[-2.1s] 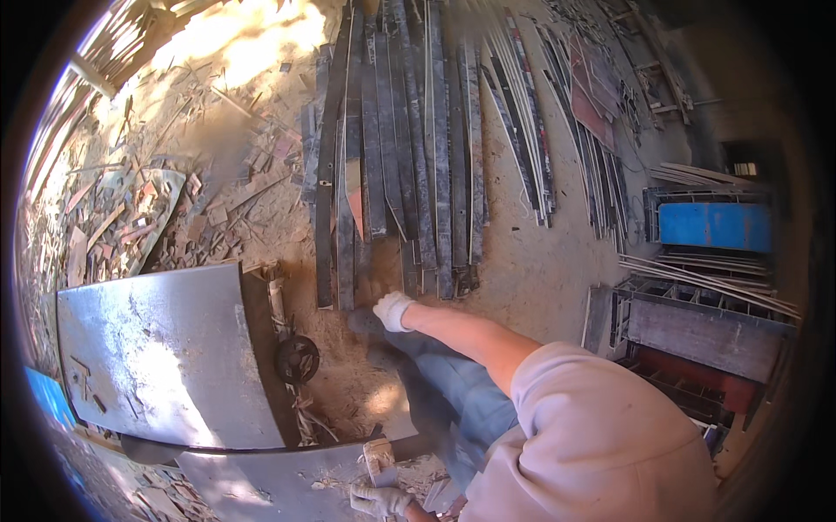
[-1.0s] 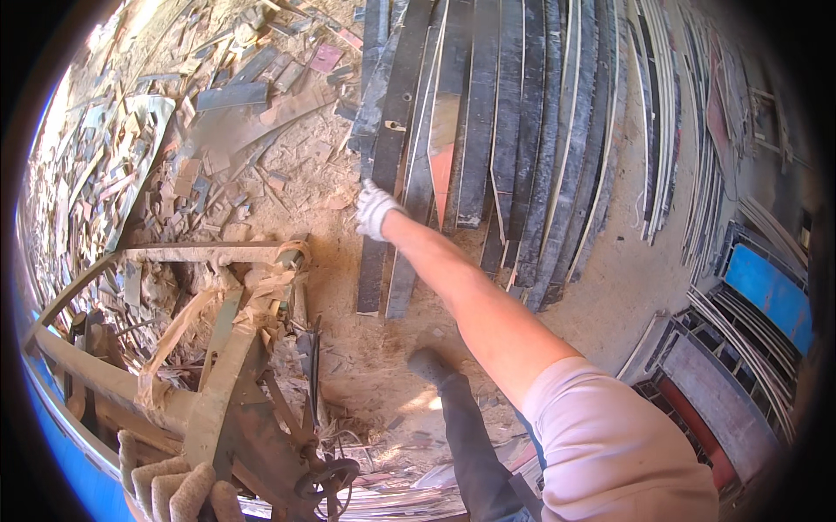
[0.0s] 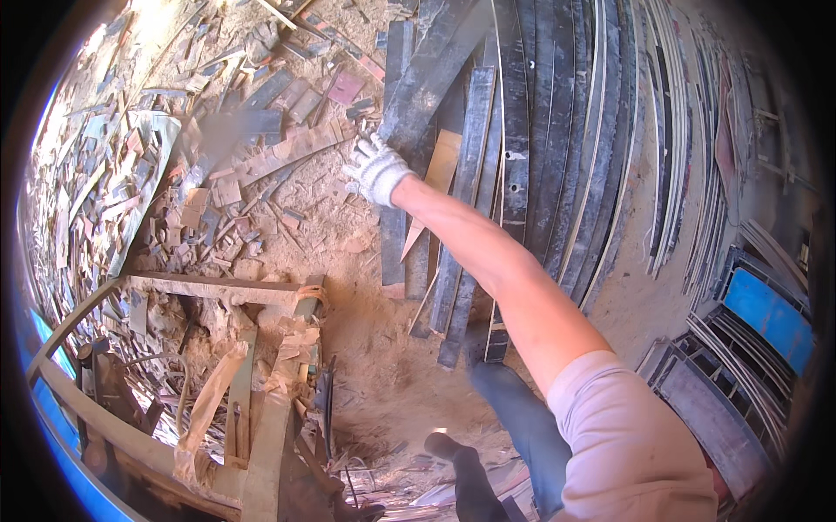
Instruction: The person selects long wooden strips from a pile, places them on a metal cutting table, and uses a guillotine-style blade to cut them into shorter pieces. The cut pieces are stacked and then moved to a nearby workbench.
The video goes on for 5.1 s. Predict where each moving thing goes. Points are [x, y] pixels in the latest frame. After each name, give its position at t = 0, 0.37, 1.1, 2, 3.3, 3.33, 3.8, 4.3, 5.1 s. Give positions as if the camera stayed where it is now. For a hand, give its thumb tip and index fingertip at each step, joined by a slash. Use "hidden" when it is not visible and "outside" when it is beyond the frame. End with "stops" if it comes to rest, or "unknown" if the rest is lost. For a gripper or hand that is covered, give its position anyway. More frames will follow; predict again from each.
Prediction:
bundle of dark plywood strips: [393, 209] [393, 209] [393, 209] [421, 241] [551, 428] [562, 429] [542, 379] [554, 371] [540, 372]
medium dark grey strip: [431, 76] [407, 88] [418, 111] [427, 90] hidden hidden hidden hidden hidden
long blue-grey strip: hidden hidden hidden hidden [676, 202] [676, 202] [676, 202] [654, 252] [632, 226]
left hand: outside outside outside outside [527, 443]/[519, 428] [527, 443]/[518, 427] [519, 413]/[503, 397] [529, 398]/[508, 378] [519, 395]/[504, 379]
right hand: [352, 186]/[354, 154] [357, 174]/[406, 142] [397, 219]/[422, 207] [417, 286]/[390, 267] [522, 437]/[509, 433] [516, 423]/[511, 418] [516, 319]/[544, 307] [582, 330]/[594, 324] [540, 321]/[571, 304]

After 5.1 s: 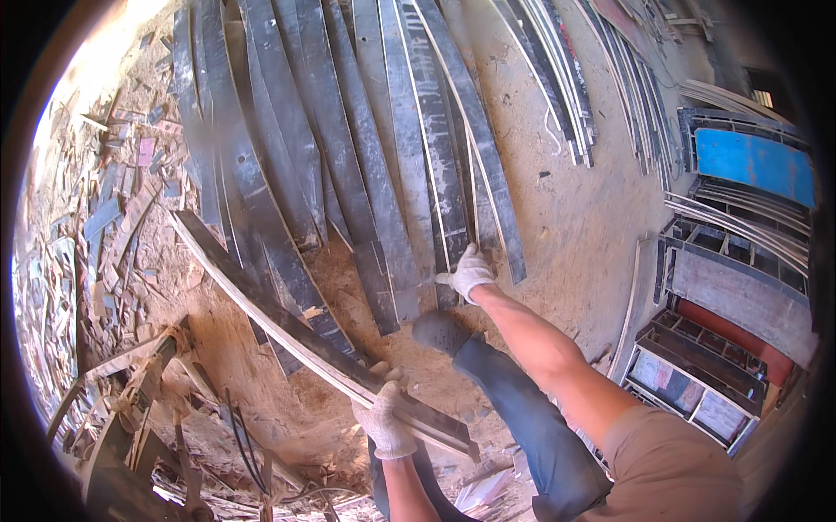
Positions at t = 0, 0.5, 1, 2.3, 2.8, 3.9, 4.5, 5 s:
bundle of dark plywood strips: [313, 350] [290, 354] [387, 492] outside outside outside outside outside
long dark strip with pale edge: [460, 144] [431, 119] [623, 164] hidden hidden hidden hidden hidden
left hand: [392, 384]/[375, 367] [385, 377]/[363, 365] [554, 516]/[475, 473] unknown
right hand: [442, 277]/[479, 241] [466, 285]/[477, 265] outside/[382, 468] unknown

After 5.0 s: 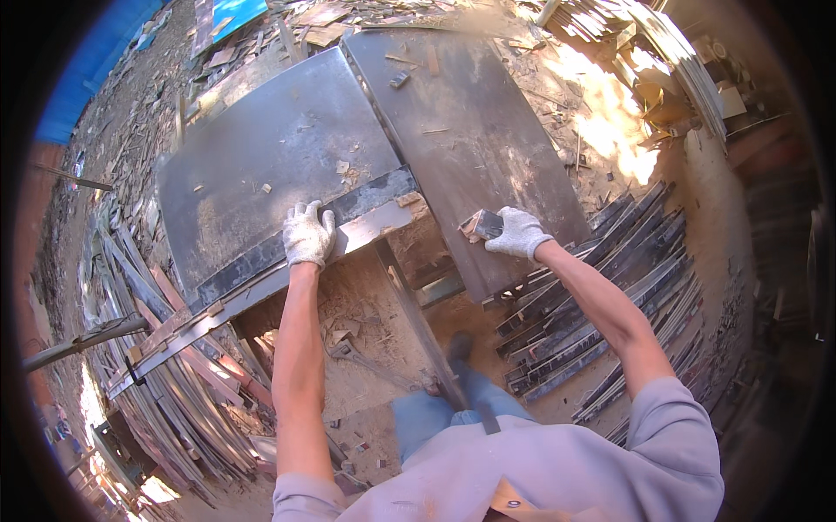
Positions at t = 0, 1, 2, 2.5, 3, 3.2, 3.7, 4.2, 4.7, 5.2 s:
bundle of dark plywood strips: [303, 235] [312, 245] [485, 240] [499, 247] [506, 239] [503, 242] [505, 244] [520, 256] [479, 253] [488, 252]
stack of short dark plywood pieces: hidden hidden hidden hidden hidden hidden hidden [405, 274] [284, 283] [284, 283]
left hand: [325, 215]/[316, 206] [343, 250]/[339, 224] [392, 293]/[380, 257] [415, 331]/[399, 275] [409, 321]/[398, 265] [411, 320]/[396, 263] [405, 314]/[393, 257] [386, 285]/[372, 271] [422, 332]/[392, 269] [417, 326]/[397, 265]
right hand: [482, 239]/[497, 218] [387, 246]/[390, 224] [525, 233]/[512, 223] [524, 240]/[513, 232] [523, 244]/[501, 214] [522, 253]/[499, 215] [565, 246]/[553, 207] [578, 299]/[573, 263] [508, 254]/[487, 224] [527, 245]/[501, 217]

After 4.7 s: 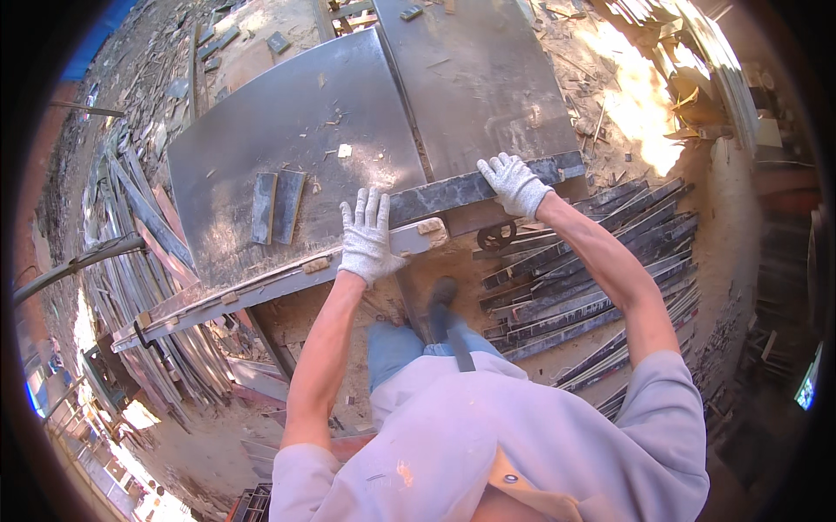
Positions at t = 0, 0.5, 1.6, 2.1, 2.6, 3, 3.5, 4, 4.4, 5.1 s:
bundle of dark plywood strips: [470, 188] [480, 189] [482, 188] [437, 201] [439, 198] [435, 191] [437, 187] [505, 190] [521, 227] [425, 205]
left hand: [404, 257]/[381, 193] [400, 250]/[387, 190] [353, 209]/[335, 191] [409, 263]/[380, 197] [407, 258]/[384, 193] [404, 247]/[381, 186] [406, 244]/[381, 185] [404, 236]/[380, 179] [399, 220]/[377, 184] [409, 255]/[390, 198]
right hand: [501, 194]/[484, 161] [521, 189]/[499, 157] [514, 215]/[513, 170] [453, 211]/[428, 181] [492, 207]/[478, 171] [488, 194]/[476, 163] [486, 192]/[478, 163] [518, 218]/[531, 180] [542, 261]/[535, 262] [458, 211]/[446, 184]

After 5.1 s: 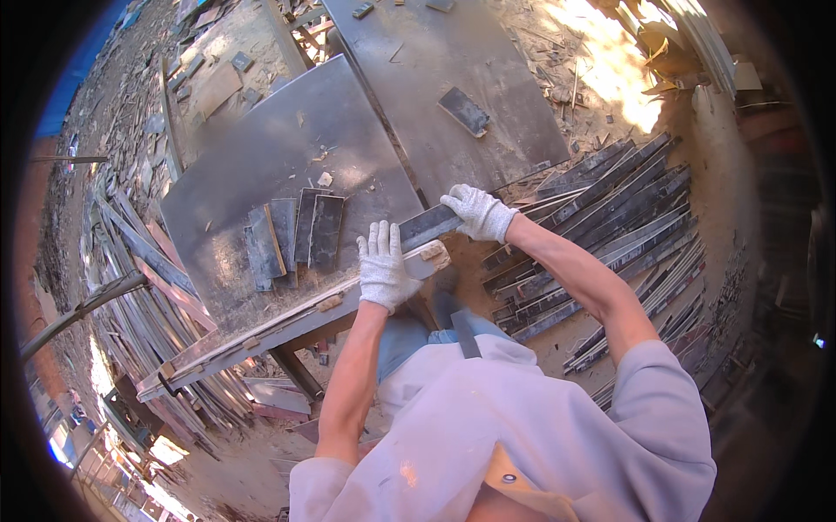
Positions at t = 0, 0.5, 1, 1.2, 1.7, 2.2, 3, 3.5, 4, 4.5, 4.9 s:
bundle of dark plywood strips: [426, 226] [425, 218] [406, 217] [410, 215] [414, 224] [415, 228] [413, 230] [415, 229] [407, 228] [411, 247] [447, 279]
short dark offcut with broken end: [465, 112] [465, 112] [465, 112] [465, 112] [466, 181] [430, 159] [407, 161] [397, 144] [408, 101] [550, 307] hidden
left hand: [416, 277]/[390, 224] [416, 268]/[390, 219] [407, 259]/[386, 210] [409, 261]/[385, 211] [417, 269]/[389, 219] [417, 275]/[392, 224] [418, 275]/[392, 224] [421, 273]/[392, 224] [413, 272]/[385, 221] [420, 256]/[408, 230] [435, 289]/[430, 285]
right hand: [458, 227]/[443, 202] [460, 218]/[447, 191] [457, 198]/[459, 160] [492, 191]/[518, 141] [480, 175]/[495, 184] [449, 165]/[444, 159] [434, 164]/[415, 140] [424, 139]/[411, 127] [421, 116]/[427, 98] [584, 307]/[579, 301] [689, 334]/[686, 318]

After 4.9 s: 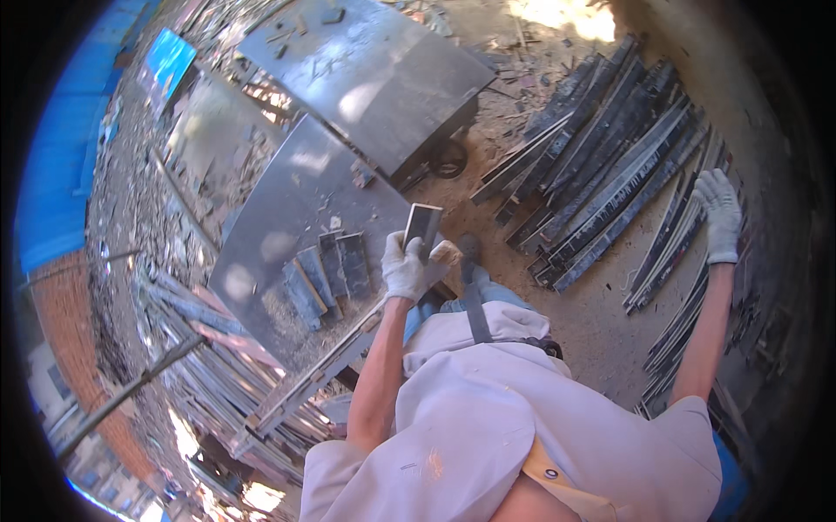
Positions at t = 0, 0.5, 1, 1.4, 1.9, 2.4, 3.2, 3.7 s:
bundle of dark plywood strips: [421, 230] [372, 269] [351, 275] [341, 289] hidden hidden hidden hidden
stack of short dark plywood pieces: [327, 275] [333, 285] [333, 285] [327, 298] [438, 321] [640, 393] [713, 389] [724, 357]
left hand: [411, 242]/[407, 240] [321, 295]/[297, 317] [337, 294]/[331, 294] [318, 295]/[333, 285] [392, 308]/[423, 279] [637, 368]/[638, 345] [712, 379]/[707, 376] [720, 312]/[716, 302]
right hand: [711, 185]/[700, 170] [368, 260]/[385, 254] [335, 281]/[355, 258] [319, 299]/[333, 265] [428, 341]/[424, 295] [639, 389]/[638, 369] [710, 384]/[708, 375] [724, 354]/[716, 348]

